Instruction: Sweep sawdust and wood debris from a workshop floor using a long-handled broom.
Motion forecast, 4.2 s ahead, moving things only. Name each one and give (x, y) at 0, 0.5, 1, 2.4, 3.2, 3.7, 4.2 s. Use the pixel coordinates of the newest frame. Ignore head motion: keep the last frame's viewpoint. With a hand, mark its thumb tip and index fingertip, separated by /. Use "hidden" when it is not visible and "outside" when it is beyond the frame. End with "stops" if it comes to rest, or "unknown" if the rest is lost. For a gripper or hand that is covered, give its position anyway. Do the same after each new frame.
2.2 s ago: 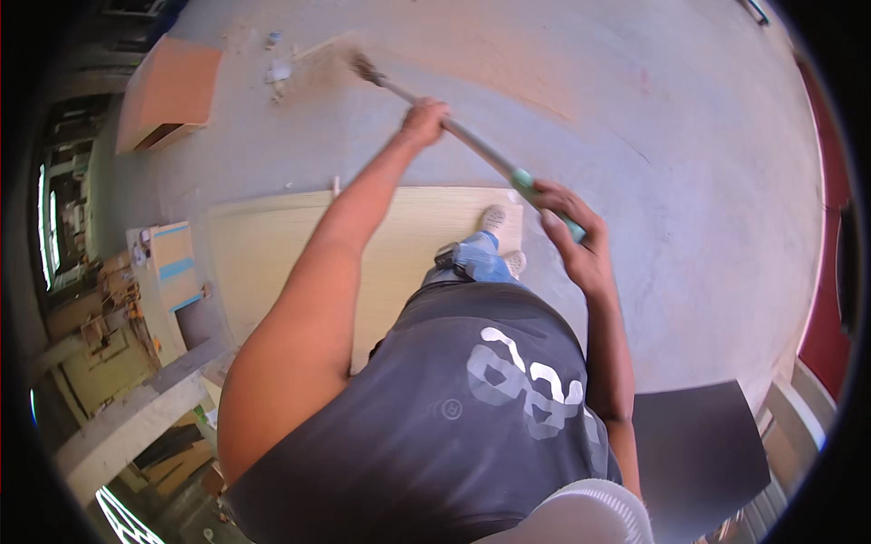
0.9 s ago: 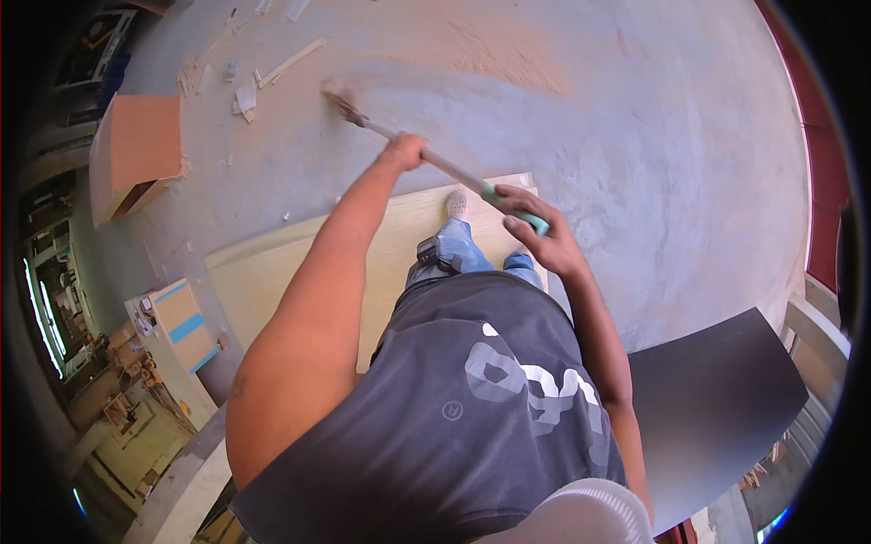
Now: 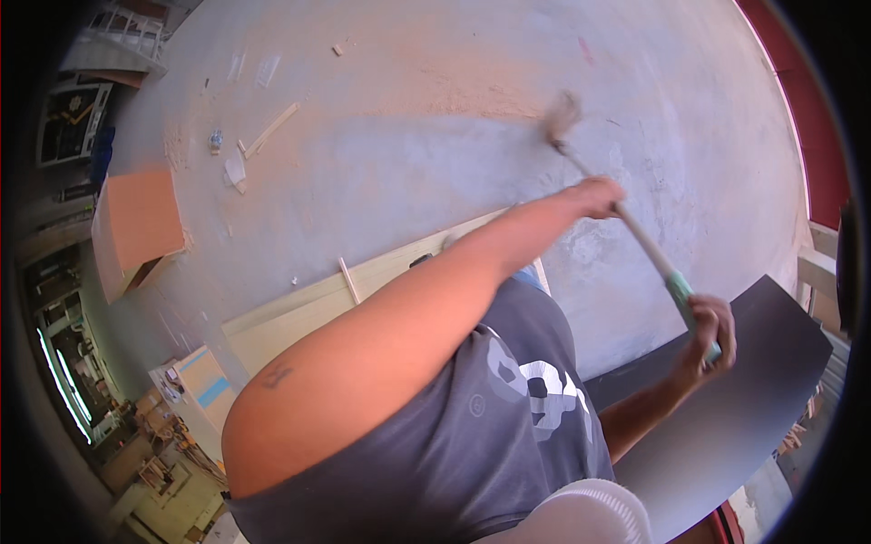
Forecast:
long-handled broom with green grip: (621, 212) (420, 137) (706, 187) (623, 42) (456, 46) (642, 13) (567, 29)
left hand: (617, 222)/(613, 210) (411, 149)/(406, 141) (710, 216)/(698, 203) (655, 75)/(632, 68) (442, 87)/(438, 84) (664, 40)/(647, 37) (553, 66)/(547, 60)
right hand: (705, 315)/(694, 312) (533, 174)/(523, 167) (820, 363)/(816, 359) unknown

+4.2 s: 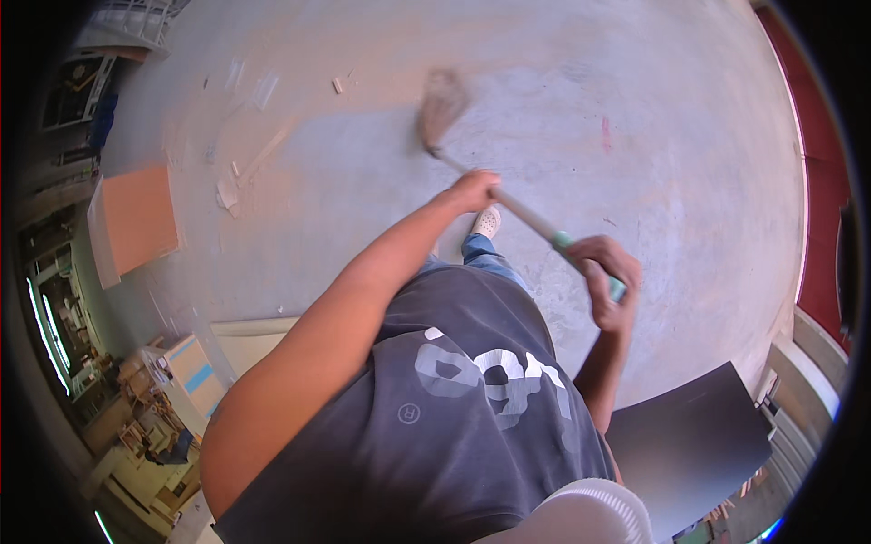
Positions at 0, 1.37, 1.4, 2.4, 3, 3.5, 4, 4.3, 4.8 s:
long-handled broom with green grip: (501, 197) (282, 120) (277, 117) (364, 79) outside (394, 1) (246, 72) (260, 6) (250, 82)
left hand: (499, 197)/(494, 191) (311, 125)/(308, 124) (305, 120)/(302, 119) (391, 98)/(386, 95) outside (444, 23)/(439, 21) (273, 80)/(272, 78) outside/(295, 5) (297, 86)/(290, 87)
right hand: (590, 265)/(583, 259) (340, 111)/(331, 107) (336, 109)/(326, 104) (431, 35)/(421, 40) unknown

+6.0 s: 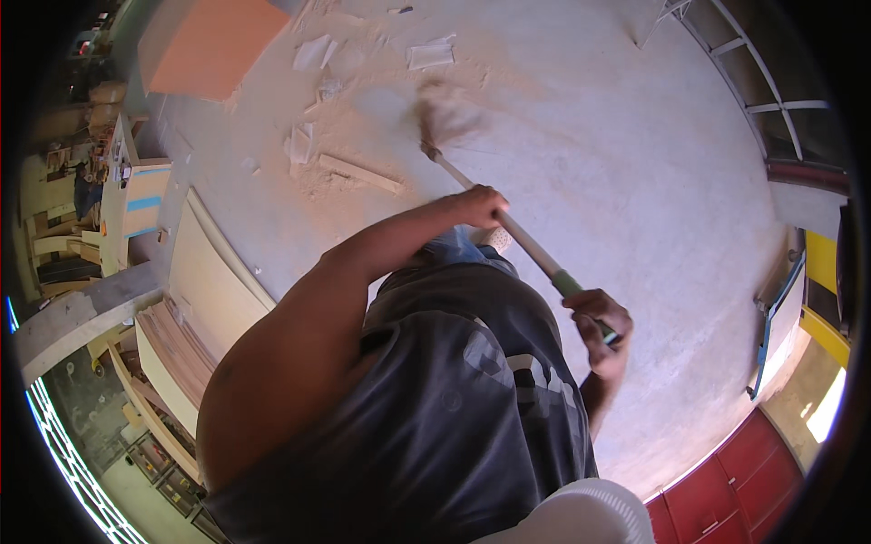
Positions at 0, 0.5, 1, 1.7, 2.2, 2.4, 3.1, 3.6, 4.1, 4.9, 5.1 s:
long-handled broom with green grip: (502, 218) (649, 226) (533, 142) (432, 70) (634, 124) (649, 130) (477, 62) (489, 20) (414, 30) (470, 81) (559, 84)
left hand: (501, 219)/(497, 214) (657, 277)/(647, 245) (539, 161)/(538, 156) (466, 83)/(443, 84) (652, 160)/(637, 147) (648, 149)/(649, 144) (495, 80)/(485, 78) (507, 42)/(508, 38) (442, 41)/(430, 45) (487, 94)/(475, 92) (581, 116)/(565, 105)
right hand: (584, 322)/(578, 318) (749, 506)/(740, 484) (615, 198)/(607, 195) (560, 178)/(550, 164) (759, 372)/(748, 354) (666, 190)/(661, 177) (608, 134)/(594, 117) (508, 29)/(495, 12) (499, 36)/(483, 20) (563, 133)/(549, 119) (714, 217)/(696, 201)

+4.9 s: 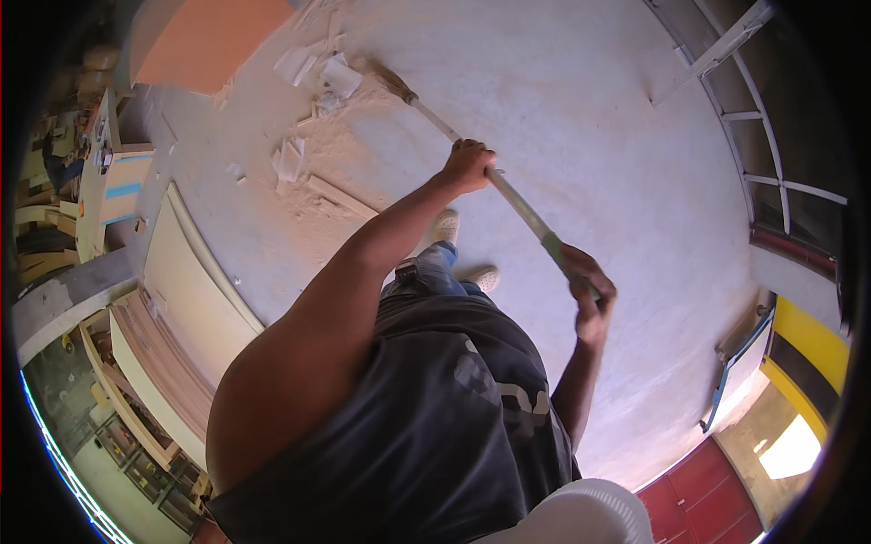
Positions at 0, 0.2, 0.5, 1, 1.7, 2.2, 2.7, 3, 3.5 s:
long-handled broom with green grip: (491, 175) (587, 217) (667, 327) (484, 227) (471, 133) (420, 283) (462, 139) (475, 123) (510, 241)
long wooden strip: (344, 199) (344, 199) (344, 199) (344, 199) (344, 199) (344, 199) (314, 148) (301, 117) (307, 99)
left hand: (502, 174)/(489, 169) (595, 233)/(582, 218) (660, 344)/(661, 327) (479, 230)/(477, 223) (521, 157)/(496, 141) (439, 281)/(430, 280) (461, 132)/(456, 127) (479, 113)/(469, 110) (511, 235)/(504, 230)
right hand: (578, 287)/(569, 268) (673, 411)/(667, 391) (670, 531)/(670, 509) (550, 362)/(550, 354) (790, 387)/(791, 340) (526, 179)/(532, 177) (589, 184)/(588, 178) (682, 143)/(670, 131) (611, 142)/(607, 148)

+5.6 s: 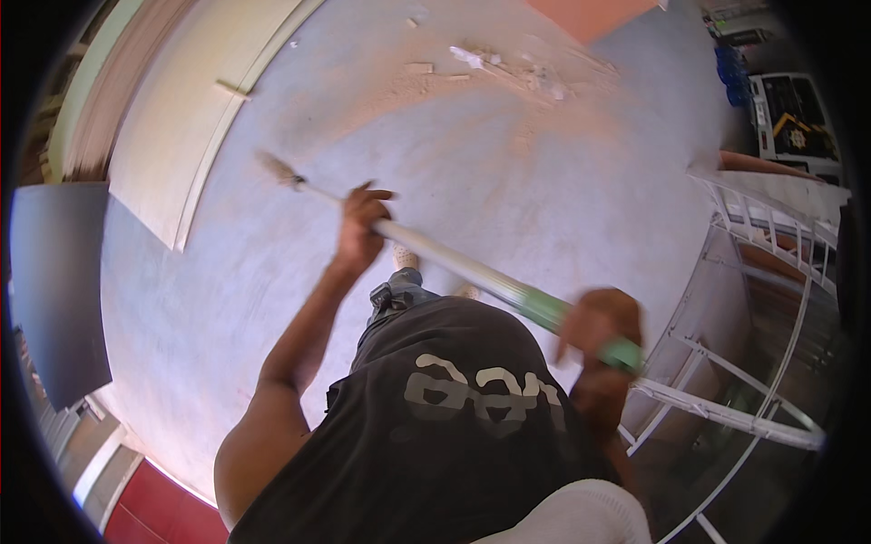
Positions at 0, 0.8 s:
long-handled broom with green grip: (401, 235) (477, 143)
left hand: (384, 222)/(389, 215) (494, 152)/(501, 140)
right hand: (610, 402)/(607, 380) (519, 304)/(545, 297)

